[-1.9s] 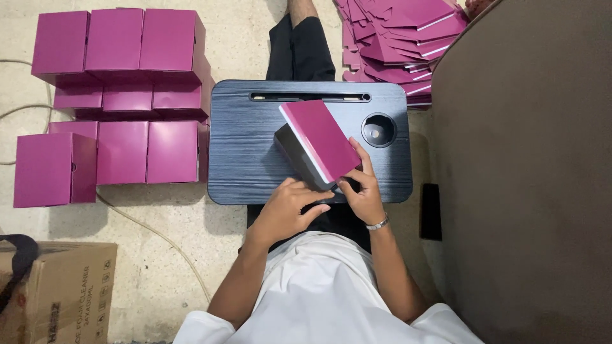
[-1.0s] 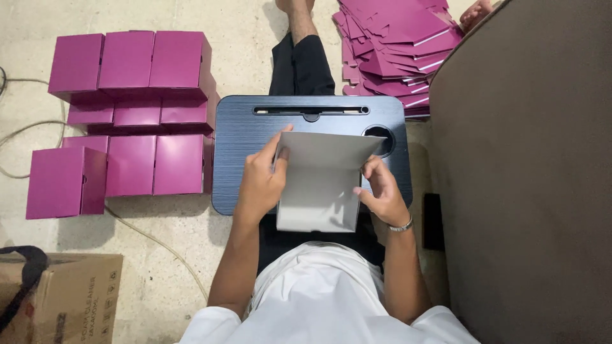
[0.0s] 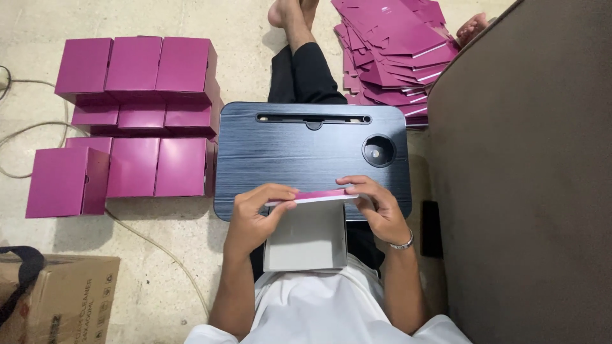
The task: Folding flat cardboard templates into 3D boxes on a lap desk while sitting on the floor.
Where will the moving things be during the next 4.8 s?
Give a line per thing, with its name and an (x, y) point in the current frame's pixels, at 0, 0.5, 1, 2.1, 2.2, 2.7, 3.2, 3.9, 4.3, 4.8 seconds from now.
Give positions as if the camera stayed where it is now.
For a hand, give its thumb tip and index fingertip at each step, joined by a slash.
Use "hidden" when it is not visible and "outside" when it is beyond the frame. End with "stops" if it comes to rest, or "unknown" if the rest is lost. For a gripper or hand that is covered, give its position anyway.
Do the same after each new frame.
magenta cardboard box: (309, 227) (322, 235) (327, 240) (320, 166) (323, 166) (329, 171) (328, 180) (322, 176) stops
left hand: (297, 203)/(295, 200) (314, 205)/(310, 206) (303, 209)/(315, 207) (275, 171)/(282, 149) (271, 177)/(282, 148) (284, 181)/(285, 165) (295, 181)/(288, 177) (283, 179)/(279, 173) stops
right hand: (355, 198)/(345, 191) (328, 210)/(325, 200) (326, 210)/(324, 208) (357, 185)/(360, 156) (363, 182)/(365, 154) (370, 174)/(369, 157) (363, 176)/(367, 176) (361, 175)/(368, 165) stops

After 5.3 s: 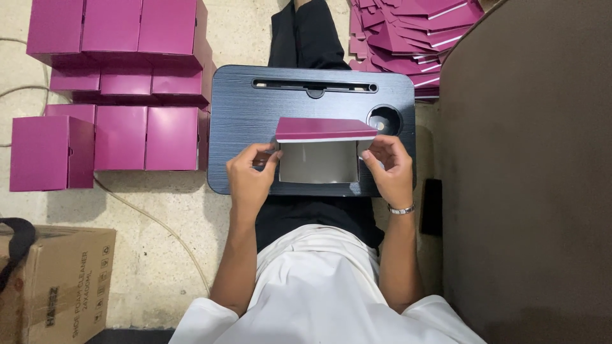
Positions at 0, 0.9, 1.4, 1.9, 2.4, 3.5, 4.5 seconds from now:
magenta cardboard box: (320, 149) (319, 145) (319, 146) (318, 147) (318, 145) (262, 126) (106, 145)
left hand: (281, 154)/(276, 147) (299, 168)/(294, 167) (297, 169)/(294, 155) (297, 170)/(293, 144) (292, 167)/(274, 128) (278, 165)/(237, 112) (132, 148)/(86, 138)
right hand: (361, 152)/(371, 139) (349, 166)/(348, 161) (343, 169)/(347, 167) (342, 170)/(347, 167) (342, 168)/(356, 134) (338, 165)/(336, 136) (340, 158)/(335, 140)

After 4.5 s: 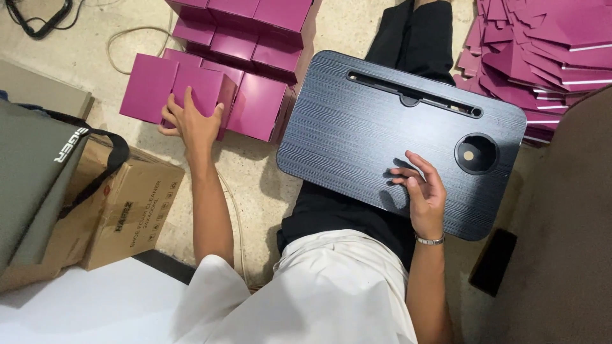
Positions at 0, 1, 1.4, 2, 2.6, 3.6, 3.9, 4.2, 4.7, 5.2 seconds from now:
flat magenta and white box template: (569, 19) (569, 19) (569, 19) (569, 19) (569, 19) (569, 19) (569, 19) (569, 19) outside outside
left hand: (222, 107)/(190, 89) (185, 93)/(148, 84) (191, 94)/(154, 83) (169, 90)/(135, 86) (166, 125)/(143, 128) (282, 89)/(276, 77) (348, 105)/(350, 85) (347, 108)/(347, 84) (346, 118)/(345, 93) (351, 110)/(350, 88)
right hand: (410, 177)/(411, 156) (408, 176)/(409, 156) (408, 177)/(410, 157) (414, 177)/(410, 158) (418, 175)/(404, 158) (431, 122)/(432, 107) (498, 55)/(509, 40) (519, 46)/(535, 17) (515, 42)/(541, 24) (497, 49)/(539, 38)

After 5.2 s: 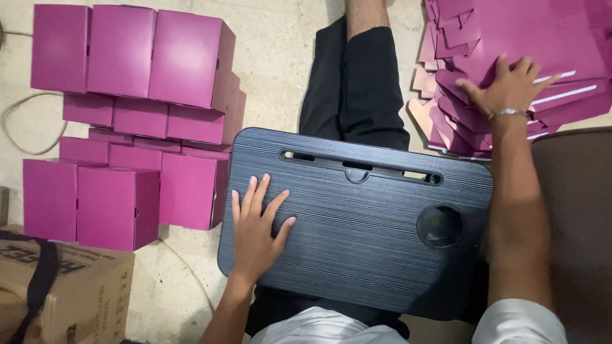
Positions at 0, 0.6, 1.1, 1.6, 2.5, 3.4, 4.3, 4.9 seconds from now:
flat magenta and white box template: (526, 38) (513, 55) outside outside outside outside outside outside
left hand: (293, 219)/(286, 191) (292, 228)/(285, 200) (291, 237)/(281, 208) (255, 325)/(216, 236) (247, 271)/(228, 228) (332, 312)/(341, 279) (346, 302)/(342, 259) (312, 290)/(311, 251)
right hand: (456, 75)/(502, 55) (468, 110)/(469, 99) outside (483, 317)/(474, 315) (462, 274)/(460, 241) (337, 309)/(333, 280) (361, 262)/(383, 226) (360, 317)/(390, 281)

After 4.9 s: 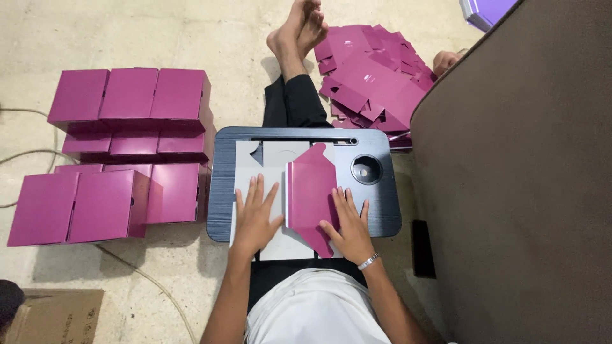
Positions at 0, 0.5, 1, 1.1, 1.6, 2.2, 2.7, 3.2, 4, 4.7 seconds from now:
left hand: (282, 215)/(277, 183) (301, 224)/(264, 180) (238, 188)/(246, 167) (238, 188)/(243, 166) (295, 206)/(294, 186) (296, 207)/(292, 187) stops
right hand: (320, 221)/(333, 190) (312, 216)/(320, 183) (293, 224)/(296, 196) (294, 225)/(297, 197) (295, 227)/(295, 199) (294, 227)/(295, 200) (297, 219)/(299, 190) (303, 187)/(308, 162) (301, 184)/(307, 159) (302, 215)/(309, 189)

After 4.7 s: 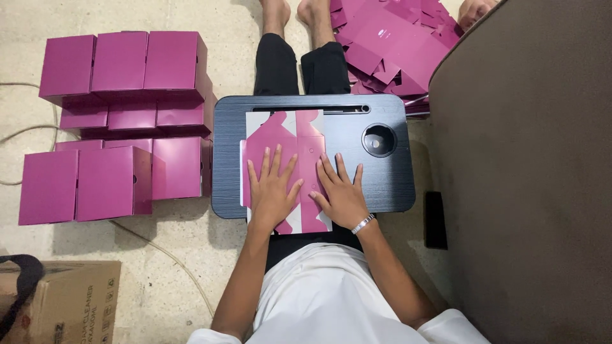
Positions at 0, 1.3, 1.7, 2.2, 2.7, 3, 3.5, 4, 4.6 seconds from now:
flat magenta and white box template: (286, 172) (288, 169) (296, 168) (303, 178) (317, 185) (322, 180) (296, 180) (286, 176) (282, 172)
left hand: (303, 180)/(296, 157) (311, 190)/(299, 158) (290, 193)/(277, 153) (282, 179)/(265, 156) (300, 211)/(283, 153) (300, 188)/(275, 153) (276, 185)/(272, 159) (261, 181)/(254, 160) (230, 168)/(233, 152)
right hand: (310, 192)/(318, 163) (309, 161)/(316, 133) (331, 213)/(342, 182) (303, 220)/(309, 194) (326, 188)/(349, 151) (345, 187)/(363, 154) (291, 244)/(282, 218) (342, 189)/(379, 150) (345, 182)/(368, 139)

